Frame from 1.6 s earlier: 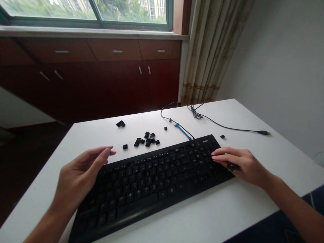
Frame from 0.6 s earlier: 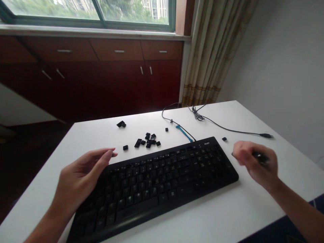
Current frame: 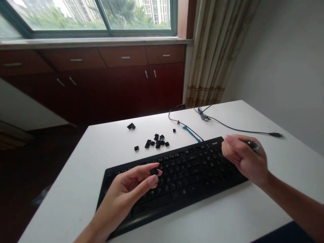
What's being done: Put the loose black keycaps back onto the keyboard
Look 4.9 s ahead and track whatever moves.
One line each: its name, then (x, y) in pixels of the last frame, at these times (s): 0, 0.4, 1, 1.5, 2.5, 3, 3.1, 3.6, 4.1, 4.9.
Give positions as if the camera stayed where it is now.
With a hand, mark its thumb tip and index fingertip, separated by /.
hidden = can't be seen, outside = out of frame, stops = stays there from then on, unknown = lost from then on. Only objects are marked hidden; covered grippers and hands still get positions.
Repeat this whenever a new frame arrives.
dark-handled screwdriver: (252, 146) (189, 186) (179, 188) (185, 191) (183, 190) (189, 182) (193, 169) (174, 153) (173, 139) (172, 136)
small black keycap: (155, 172) (159, 180) (152, 185) (168, 182) (168, 182) hidden hidden hidden hidden hidden
small black keycap: (167, 144) (167, 144) (167, 144) (167, 144) (167, 144) (167, 144) (167, 144) (167, 144) (167, 144) (166, 137)
left hand: (153, 179)/(157, 165) (160, 188)/(164, 173) (156, 191)/(152, 179) (133, 166)/(135, 167) (136, 167)/(137, 173) (134, 167)/(136, 174) (132, 166)/(133, 173) (129, 165)/(131, 168) (148, 147)/(154, 142) (154, 141)/(159, 137)
right hand: (227, 138)/(242, 159) (179, 184)/(166, 178) (164, 195)/(157, 192) (180, 184)/(171, 188) (180, 185)/(167, 185) (167, 182)/(181, 191) (168, 167)/(188, 188) (154, 152)/(171, 168) (166, 143)/(164, 139) (167, 139)/(164, 136)

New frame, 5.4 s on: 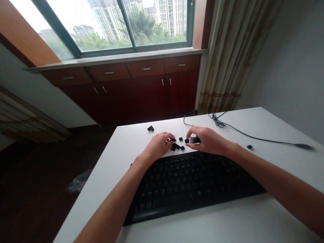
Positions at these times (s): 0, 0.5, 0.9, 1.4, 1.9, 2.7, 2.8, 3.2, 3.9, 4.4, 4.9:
dark-handled screwdriver: (194, 140) (261, 161) (270, 191) (268, 191) (270, 188) (280, 164) (278, 164) (274, 171) (213, 185) (245, 190) (274, 176)
small black keycap: (187, 141) (238, 156) (245, 175) (244, 173) (244, 172) hidden hidden hidden hidden hidden hidden
small black keycap: (173, 140) (176, 152) hidden hidden hidden (193, 174) (192, 175) (187, 169) (186, 172) (212, 180) (248, 170)
left hand: (173, 142)/(175, 140) (177, 156)/(181, 152) (190, 186)/(200, 181) (189, 190)/(199, 184) (190, 189)/(199, 185) (189, 180)/(192, 175) (187, 174)/(190, 171) (182, 167)/(187, 163) (187, 179)/(185, 169) (194, 193)/(198, 186) (191, 189)/(201, 187)
right hand: (189, 145)/(188, 140) (242, 162)/(240, 154) (255, 183)/(245, 172) (259, 183)/(245, 176) (258, 181)/(245, 174) (251, 154)/(266, 178) (248, 155)/(264, 178) (243, 160)/(264, 181) (198, 183)/(189, 172) (214, 189)/(213, 181) (257, 175)/(250, 170)

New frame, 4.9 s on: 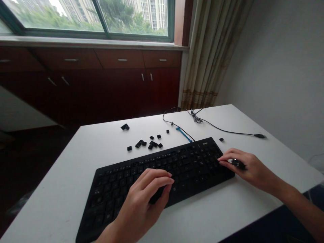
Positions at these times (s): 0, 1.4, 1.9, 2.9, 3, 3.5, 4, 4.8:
dark-handled screwdriver: (238, 164) (240, 168) (256, 160) (200, 137) (189, 134) (165, 141) (168, 139) (185, 129)
small black keycap: (160, 145) (160, 145) (160, 145) (160, 145) (160, 145) (160, 145) (164, 139) (171, 129)
left hand: (165, 188)/(174, 184) (166, 188)/(175, 184) (166, 188)/(175, 185) (154, 164)/(159, 155) (150, 152)/(155, 146) (154, 149)/(157, 141) (148, 147)/(153, 140) (151, 144)/(155, 144)
right hand: (226, 165)/(221, 161) (232, 167)/(222, 164) (238, 158)/(243, 165) (192, 136)/(188, 135) (183, 136)/(180, 134) (156, 150)/(157, 143) (160, 145)/(160, 143) (171, 126)/(167, 125)

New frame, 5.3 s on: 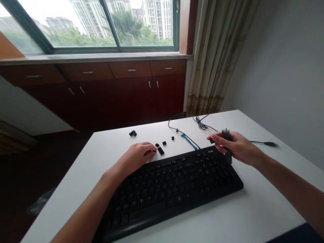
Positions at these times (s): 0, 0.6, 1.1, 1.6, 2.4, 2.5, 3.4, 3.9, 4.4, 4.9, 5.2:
dark-handled screwdriver: (227, 143) (237, 163) (239, 165) (240, 167) (239, 164) (239, 165) (238, 150) (249, 149) (173, 173) (202, 152) (235, 146)
small black keycap: (212, 141) (218, 158) (220, 159) (220, 159) (220, 159) (220, 160) hidden hidden hidden hidden hidden
small black keycap: hidden hidden hidden hidden hidden hidden (158, 176) (155, 174) (154, 173) (183, 151) (219, 149)
small black keycap: hidden hidden hidden (168, 169) (167, 169) (168, 169) (161, 165) (158, 164) (156, 163) (150, 160) (160, 165)
left hand: (156, 151)/(159, 152) (167, 175)/(172, 172) (167, 178)/(170, 175) (166, 176)/(166, 172) (166, 173)/(166, 167) (166, 174)/(166, 167) (157, 166)/(158, 161) (154, 165)/(156, 160) (153, 164)/(155, 159) (146, 161)/(148, 155) (157, 167)/(158, 161)
right hand: (214, 138)/(208, 140) (226, 165)/(219, 160) (229, 164)/(221, 161) (232, 165)/(222, 164) (229, 165)/(220, 162) (230, 164)/(220, 161) (221, 143)/(233, 160) (226, 142)/(238, 161) (157, 184)/(160, 169) (188, 156)/(187, 149) (223, 154)/(221, 148)

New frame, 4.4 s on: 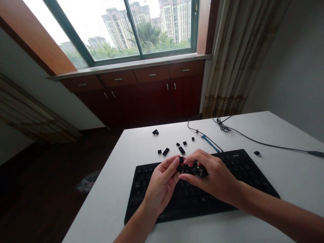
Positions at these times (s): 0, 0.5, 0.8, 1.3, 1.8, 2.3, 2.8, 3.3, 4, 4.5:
dark-handled screwdriver: (199, 171) (230, 153) (267, 151) (267, 153) (268, 157) (267, 158) (298, 144) (288, 141) (266, 160) (222, 177)
small black keycap: (180, 169) (209, 150) (246, 152) (250, 157) (248, 157) (247, 159) hidden hidden hidden hidden
small black keycap: (181, 160) (175, 156) (185, 162) (185, 163) (187, 166) (188, 167) (189, 167) stops
left hand: (179, 160)/(180, 156) (172, 157)/(173, 152) (182, 163)/(182, 158) (184, 165)/(181, 159) (187, 166)/(184, 161) (187, 167)/(185, 162) (187, 167)/(187, 163) (187, 168)/(187, 164) (186, 166)/(189, 163) (187, 168)/(190, 163)
right hand: (184, 179)/(186, 165) (213, 156)/(212, 149) (252, 158)/(249, 151) (254, 161)/(253, 157) (254, 161)/(247, 157) (255, 163)/(246, 158) (272, 138)/(287, 155) (260, 134)/(276, 154) (251, 162)/(247, 160) (207, 177)/(199, 164)

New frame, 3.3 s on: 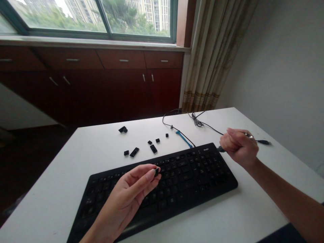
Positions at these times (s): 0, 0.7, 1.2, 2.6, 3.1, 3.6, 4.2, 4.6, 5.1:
dark-handled screwdriver: (247, 136) (230, 153) (188, 180) (179, 155) (160, 191) (160, 195) (158, 195) (153, 171) (151, 157)
small black keycap: (156, 172) (156, 171) (158, 171) (159, 150) (146, 185) (147, 185) (146, 186) hidden hidden
left hand: (153, 173)/(154, 167) (152, 170)/(157, 165) (153, 173)/(157, 166) (98, 163)/(103, 159) (101, 164)/(106, 164) (101, 164)/(106, 165) (101, 164)/(106, 165) (100, 164)/(106, 166) (109, 161)/(116, 157)
right hand: (226, 130)/(238, 148) (218, 156)/(215, 154) (173, 181)/(164, 168) (164, 157)/(161, 152) (154, 190)/(147, 192) (159, 189)/(146, 191) (162, 187)/(145, 192) (124, 167)/(145, 192) (132, 159)/(145, 165)

